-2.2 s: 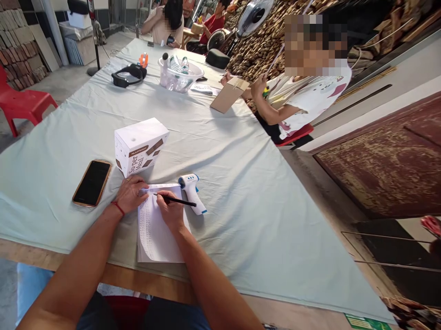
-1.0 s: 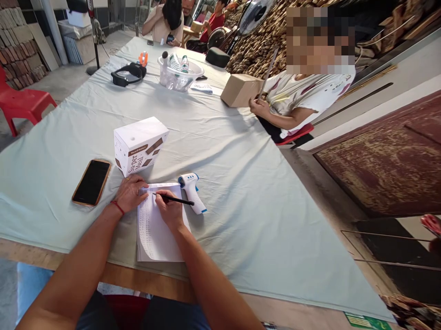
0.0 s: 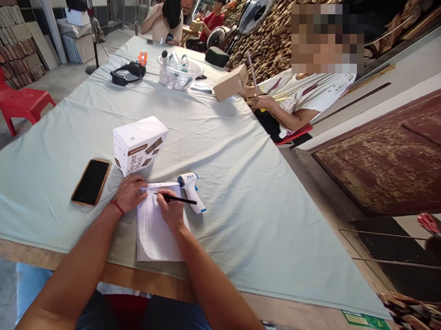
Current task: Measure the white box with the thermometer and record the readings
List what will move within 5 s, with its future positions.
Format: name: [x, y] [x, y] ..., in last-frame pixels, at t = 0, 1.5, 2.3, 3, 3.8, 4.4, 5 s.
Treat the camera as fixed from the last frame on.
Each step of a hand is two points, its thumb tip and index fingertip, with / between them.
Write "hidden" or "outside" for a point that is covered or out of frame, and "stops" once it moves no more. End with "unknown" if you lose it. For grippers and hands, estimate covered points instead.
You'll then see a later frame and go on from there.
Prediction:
white Super Meal box: [139, 146] [135, 147] [146, 156] [145, 157] [131, 146] [135, 146] [132, 142]
white and blue infrared thermometer: [191, 191] [188, 184] [169, 185] [165, 186] [184, 182] [183, 182] [186, 192]
black pen: [176, 199] [156, 214] [156, 214] [156, 214] [156, 214] [156, 214] [154, 208]
left hand: [145, 193]/[147, 188] [134, 173]/[120, 161] [135, 172]/[133, 166] [142, 174]/[132, 165] [132, 173]/[110, 157] [143, 180]/[144, 177] [137, 180]/[134, 163]
right hand: [159, 195]/[157, 194] [182, 191]/[188, 187] [165, 191]/[164, 199] [160, 195]/[157, 196] [176, 187]/[175, 188] [170, 191]/[175, 184] [161, 201]/[157, 189]

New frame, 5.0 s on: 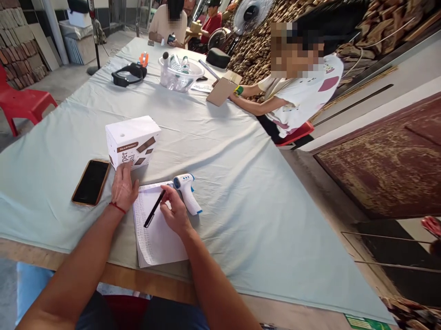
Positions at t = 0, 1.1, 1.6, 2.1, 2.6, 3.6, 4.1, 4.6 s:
black pen: [154, 208] [166, 205] [165, 204] [166, 205] [167, 204] [169, 204] [172, 206] [159, 215]
left hand: [137, 180]/[134, 164] [140, 196]/[145, 189] [140, 195]/[145, 189] [140, 195]/[145, 188] [140, 196]/[145, 189] [140, 196]/[146, 189] [140, 189]/[142, 187] unknown
right hand: [161, 202]/[158, 190] [150, 201]/[146, 201] [150, 201]/[146, 202] [150, 201]/[147, 202] [151, 201]/[148, 201] [153, 200]/[150, 200] [156, 199]/[150, 197] [163, 201]/[150, 193]

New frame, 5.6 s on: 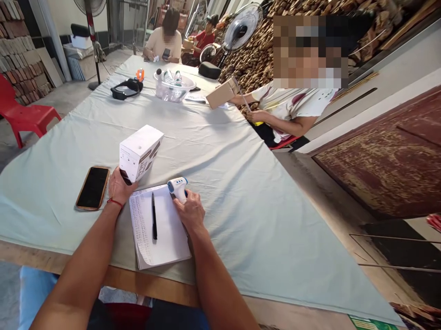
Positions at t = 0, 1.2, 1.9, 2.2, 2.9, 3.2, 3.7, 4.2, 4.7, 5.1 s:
white Super Meal box: [140, 153] [151, 168] [146, 164] [132, 158] [138, 158] [139, 157] [142, 156] stops
white and blue infrared thermometer: [178, 190] [167, 183] [176, 184] [189, 183] [170, 189] [172, 191] [176, 198] stops
black pen: [154, 216] [154, 216] [154, 216] [154, 216] [154, 216] [154, 216] [156, 220] [175, 207] [165, 205] [162, 206]
left hand: [136, 183]/[123, 167] [144, 188]/[135, 171] [141, 185]/[125, 170] [135, 179]/[115, 167] [134, 180]/[116, 161] [128, 178]/[119, 164] [121, 179]/[119, 176] [137, 203]/[140, 194] stops
right hand: [176, 198]/[181, 190] [166, 192]/[162, 199] [173, 192]/[169, 197] [183, 188]/[182, 189] [168, 198]/[173, 191] [169, 197]/[175, 189] [155, 209]/[152, 199] [159, 200]/[155, 199] [149, 205]/[148, 205] [148, 205]/[147, 207]

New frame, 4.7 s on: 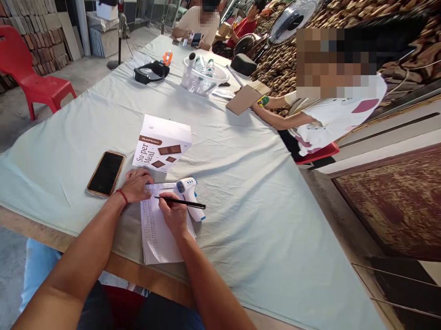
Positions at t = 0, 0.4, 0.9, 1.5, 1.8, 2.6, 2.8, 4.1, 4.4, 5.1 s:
white Super Meal box: [162, 144] [162, 144] [162, 144] [162, 144] [162, 144] [162, 144] [162, 144] [162, 144] [160, 146] [154, 150]
white and blue infrared thermometer: [191, 196] [191, 196] [191, 196] [191, 196] [191, 196] [191, 196] [191, 196] [191, 196] [191, 196] [194, 175]
black pen: [182, 202] [178, 202] [178, 202] [178, 202] [178, 202] [179, 202] [179, 202] [170, 210] [159, 214] [163, 212]
left hand: [148, 195]/[152, 187] [149, 195]/[152, 187] [149, 195]/[153, 187] [148, 196]/[152, 187] [148, 195]/[153, 186] [148, 195]/[153, 187] [148, 195]/[153, 186] [140, 170]/[137, 165] unknown
right hand: [160, 198]/[158, 198] [160, 198]/[158, 199] [160, 198]/[157, 200] [160, 198]/[158, 200] [160, 198]/[158, 200] [162, 198]/[159, 198] [162, 198]/[160, 199] [169, 198]/[159, 187] [167, 201]/[155, 192] [193, 180]/[178, 191]

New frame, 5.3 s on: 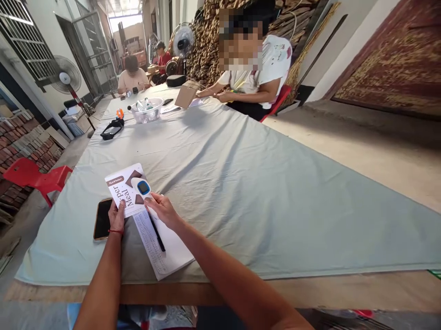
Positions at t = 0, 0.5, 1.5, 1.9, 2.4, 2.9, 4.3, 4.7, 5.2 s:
white Super Meal box: [127, 190] [130, 191] [133, 192] [131, 193] [136, 188] [143, 186] stops
white and blue infrared thermometer: [142, 191] [138, 190] [169, 198] [174, 202] [179, 205] [181, 212] stops
black pen: [157, 232] [157, 232] [157, 232] [157, 232] [157, 232] [166, 240] [164, 221] stops
left hand: [124, 200]/[124, 197] [125, 201]/[125, 196] [131, 203]/[126, 199] [128, 206]/[123, 202] [135, 206]/[123, 195] [155, 224]/[125, 199] [157, 226]/[127, 199] unknown
right hand: [145, 197]/[148, 209] [139, 196]/[144, 205] [169, 205]/[174, 210] [173, 207]/[176, 212] [180, 210]/[186, 200] [171, 226]/[163, 223] [160, 224]/[161, 225] stops

